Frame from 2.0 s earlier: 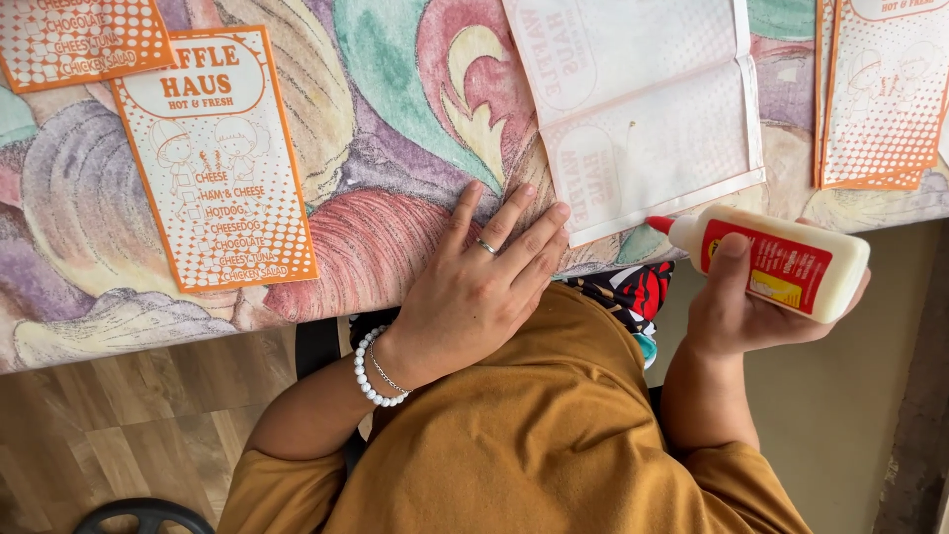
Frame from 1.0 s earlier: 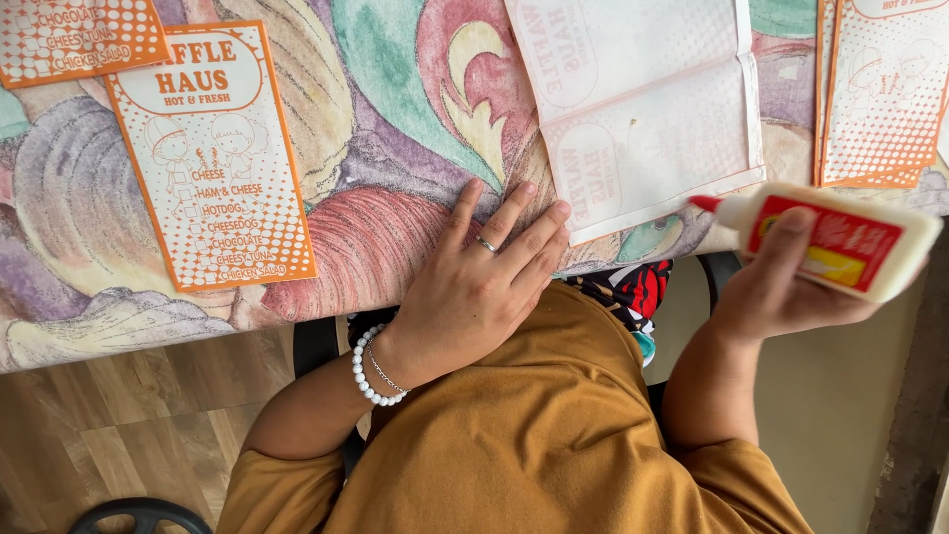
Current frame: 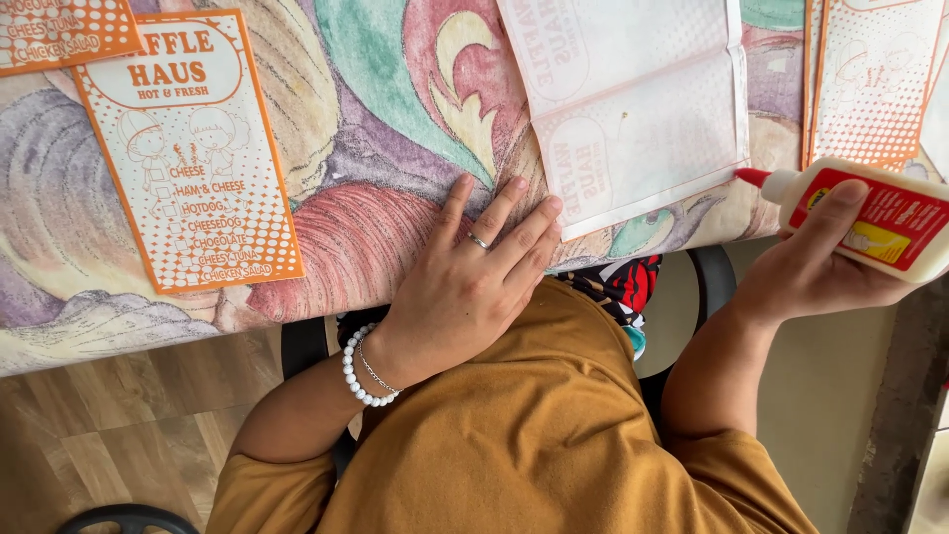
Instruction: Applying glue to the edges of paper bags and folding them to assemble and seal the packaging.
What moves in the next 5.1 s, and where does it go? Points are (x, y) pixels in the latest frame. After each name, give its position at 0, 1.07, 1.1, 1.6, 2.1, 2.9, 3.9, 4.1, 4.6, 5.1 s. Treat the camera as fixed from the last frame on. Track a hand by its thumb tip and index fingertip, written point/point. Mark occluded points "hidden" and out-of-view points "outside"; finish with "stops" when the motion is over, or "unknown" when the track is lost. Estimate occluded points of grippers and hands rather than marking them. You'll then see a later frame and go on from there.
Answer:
white glue bottle with red nozzle: (863, 218) (796, 245) (786, 248) (759, 248) outside outside outside stops
orange and white Waffle Haus paper bag: (629, 86) (629, 86) (629, 86) (629, 86) (629, 86) (647, 66) (629, 64) (628, 61) (626, 81) (633, 182)
left hand: (540, 266)/(558, 228) (538, 272)/(556, 231) (537, 272)/(555, 231) (546, 280)/(559, 238) (555, 192)/(540, 192) (572, 50)/outside (535, 158)/(527, 166) (628, 128)/(647, 110) (486, 90)/(490, 111) (431, 59)/(429, 71)
right hand: (854, 192)/(930, 219) (783, 219)/(878, 240) (770, 224)/(869, 250) (745, 220)/(839, 243) outside outside outside outside outside (655, 250)/(658, 253)

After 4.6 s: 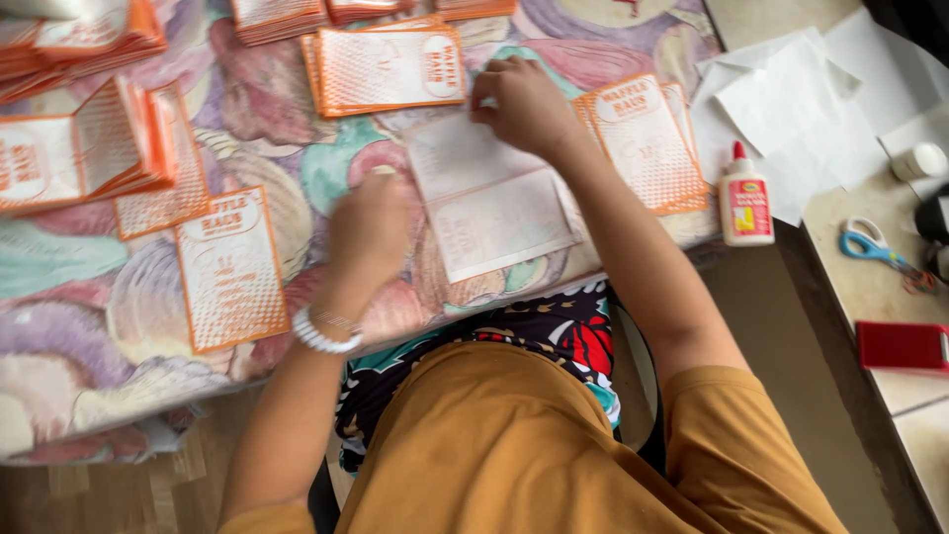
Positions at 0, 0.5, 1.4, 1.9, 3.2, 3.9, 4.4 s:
orange and white Waffle Haus paper bag: (489, 190) (488, 237) (527, 224) (529, 267) (524, 273) (512, 267) (485, 244)
left hand: (392, 203)/(398, 215) (351, 189)/(350, 195) (496, 231)/(484, 222) (487, 261)/(477, 223) (472, 244)/(474, 240) (472, 252)/(474, 248) (391, 226)/(392, 217)
right hand: (476, 116)/(478, 111) (509, 273)/(512, 275) (614, 293)/(689, 185) (577, 269)/(634, 211) (584, 236)/(627, 196) (527, 226)/(537, 237) (519, 268)/(551, 178)

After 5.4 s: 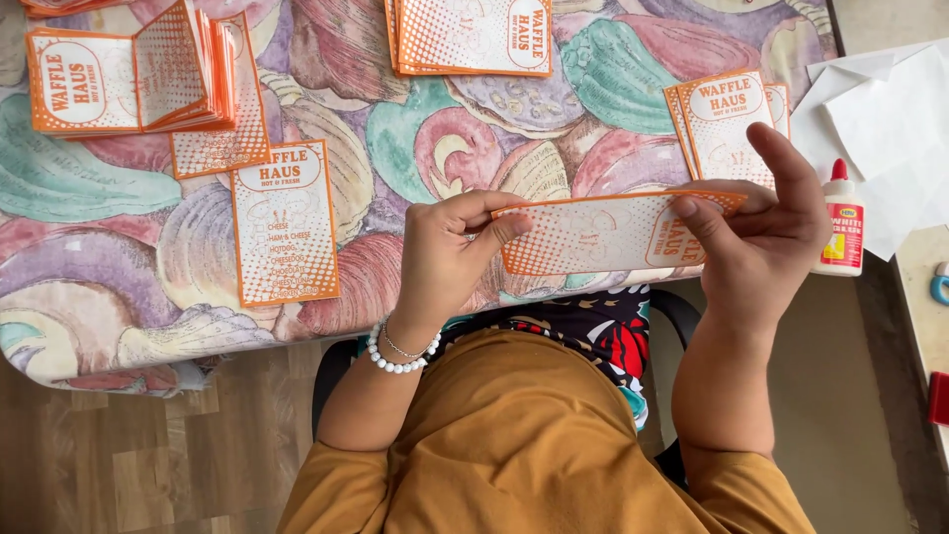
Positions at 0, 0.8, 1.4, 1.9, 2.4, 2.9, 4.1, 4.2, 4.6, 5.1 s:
orange and white Waffle Haus paper bag: (611, 233) (628, 247) (605, 236) (567, 213) (564, 212) (569, 212) (771, 140) (764, 148) stops
orange and white Waffle Haus paper bag: (285, 224) (285, 224) (285, 224) (285, 224) (285, 224) (285, 224) (285, 224) (285, 224) (280, 226) (447, 208)
left hand: (530, 220)/(523, 205) (526, 232)/(531, 228) (518, 206)/(516, 213) (535, 250)/(529, 206) (540, 260)/(531, 205) (536, 254)/(529, 202) (374, 285)/(358, 260) (357, 280)/(339, 256) (330, 280)/(326, 273) (432, 254)/(427, 233)
right hand: (680, 200)/(765, 138) (732, 219)/(820, 159) (709, 188)/(758, 147) (611, 182)/(620, 130) (591, 200)/(593, 144) (633, 199)/(647, 137) (823, 155)/(920, 85) (823, 153)/(930, 92) (777, 180)/(883, 138) (560, 272)/(631, 192)

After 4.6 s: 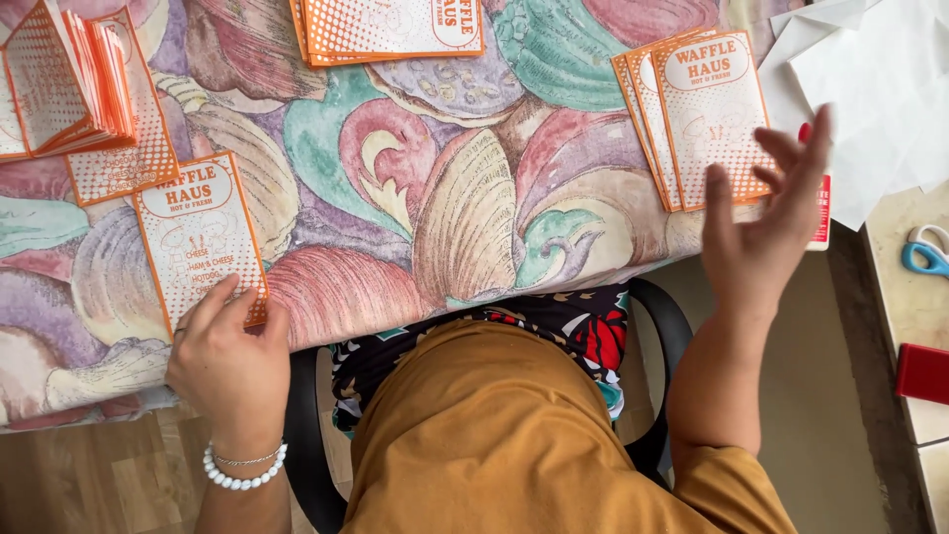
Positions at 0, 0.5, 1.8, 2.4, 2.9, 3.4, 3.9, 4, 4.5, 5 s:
white glue bottle with red nozzle: (817, 200) (817, 200) (817, 200) (817, 200) (833, 210) (695, 232) (548, 255) (539, 254) (571, 248) (581, 256)
orange and white Waffle Haus paper bag: (202, 245) (371, 216) (515, 144) (503, 150) stops
left hand: (259, 299)/(255, 292) (350, 272)/(342, 250) (425, 257)/(461, 218) (440, 287)/(452, 248) (438, 294)/(446, 265) (442, 287)/(444, 260) (440, 288)/(448, 255) (439, 287)/(448, 253) (433, 284)/(442, 250) (437, 286)/(441, 252)
right hand: (724, 160)/(831, 112) (495, 278)/(559, 190) (558, 256)/(558, 197) (761, 254)/(811, 171) (822, 226)/(841, 198) unknown

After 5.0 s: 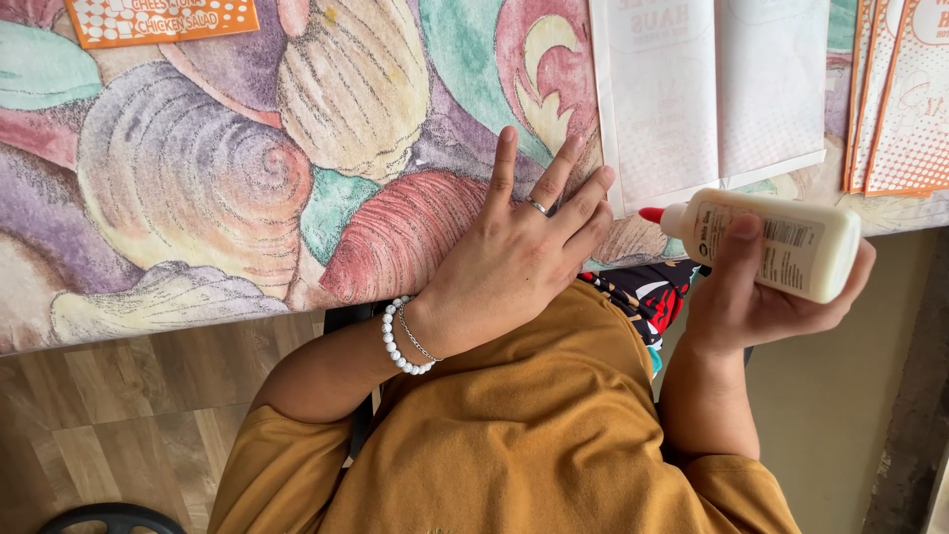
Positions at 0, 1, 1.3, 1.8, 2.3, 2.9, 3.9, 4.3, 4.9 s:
white glue bottle with red nozzle: (764, 242) (816, 227) (764, 243) (803, 235) (814, 234) outside (924, 234) (754, 246) (742, 246)
orange and white Waffle Haus paper bag: (712, 83) (712, 83) (712, 83) (712, 83) (712, 83) (712, 83) (646, 78) (651, 74) (636, 80)
left hand: (589, 252)/(601, 211) (594, 251)/(622, 192) (594, 254)/(620, 194) (596, 248)/(620, 193) (601, 249)/(622, 190) (605, 241)/(654, 177) (628, 175)/(669, 128) (632, 197)/(677, 118) (621, 222)/(661, 113)
right hand: (750, 224)/(852, 260) (806, 208)/(910, 251) (760, 223)/(862, 262) (796, 218)/(895, 261) (805, 215)/(907, 261) outside (932, 234)/outside (732, 234)/(840, 224) (723, 229)/(841, 249)

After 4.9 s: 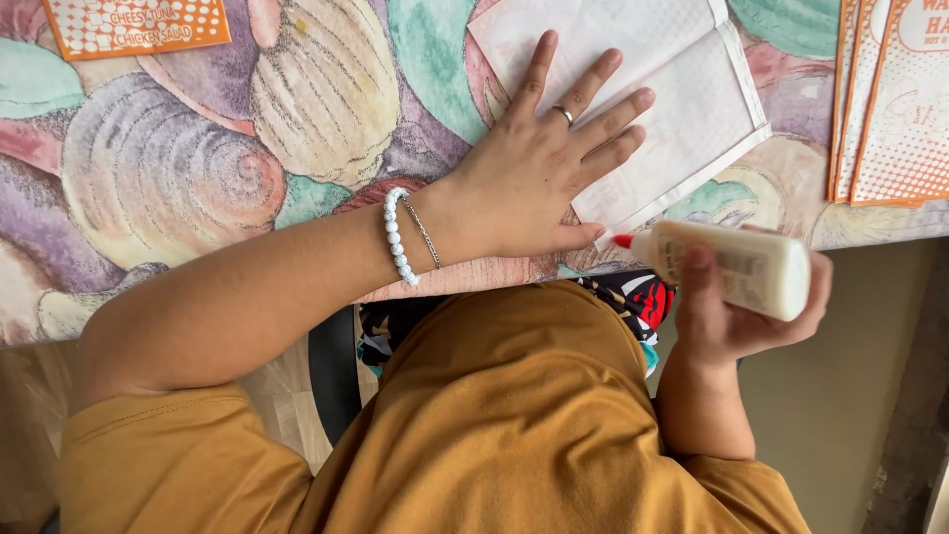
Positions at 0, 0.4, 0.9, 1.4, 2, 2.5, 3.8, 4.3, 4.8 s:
white glue bottle with red nozzle: (722, 266) (723, 269) (727, 274) (799, 236) (840, 206) (844, 198) (851, 196) (876, 194) outside
left hand: (603, 238)/(643, 131) (604, 241)/(642, 131) (608, 243)/(647, 132) (602, 241)/(646, 133) (596, 245)/(638, 131) (595, 246)/(634, 132) (597, 249)/(637, 135) (596, 248)/(639, 139) (631, 167)/(593, 34)
right hand: (704, 247)/(816, 273) (706, 250)/(812, 271) (710, 256)/(816, 283) (786, 220)/(891, 263) (842, 189)/(925, 214) (861, 181)/(921, 202) (872, 174)/(927, 188) (886, 176)/outside outside

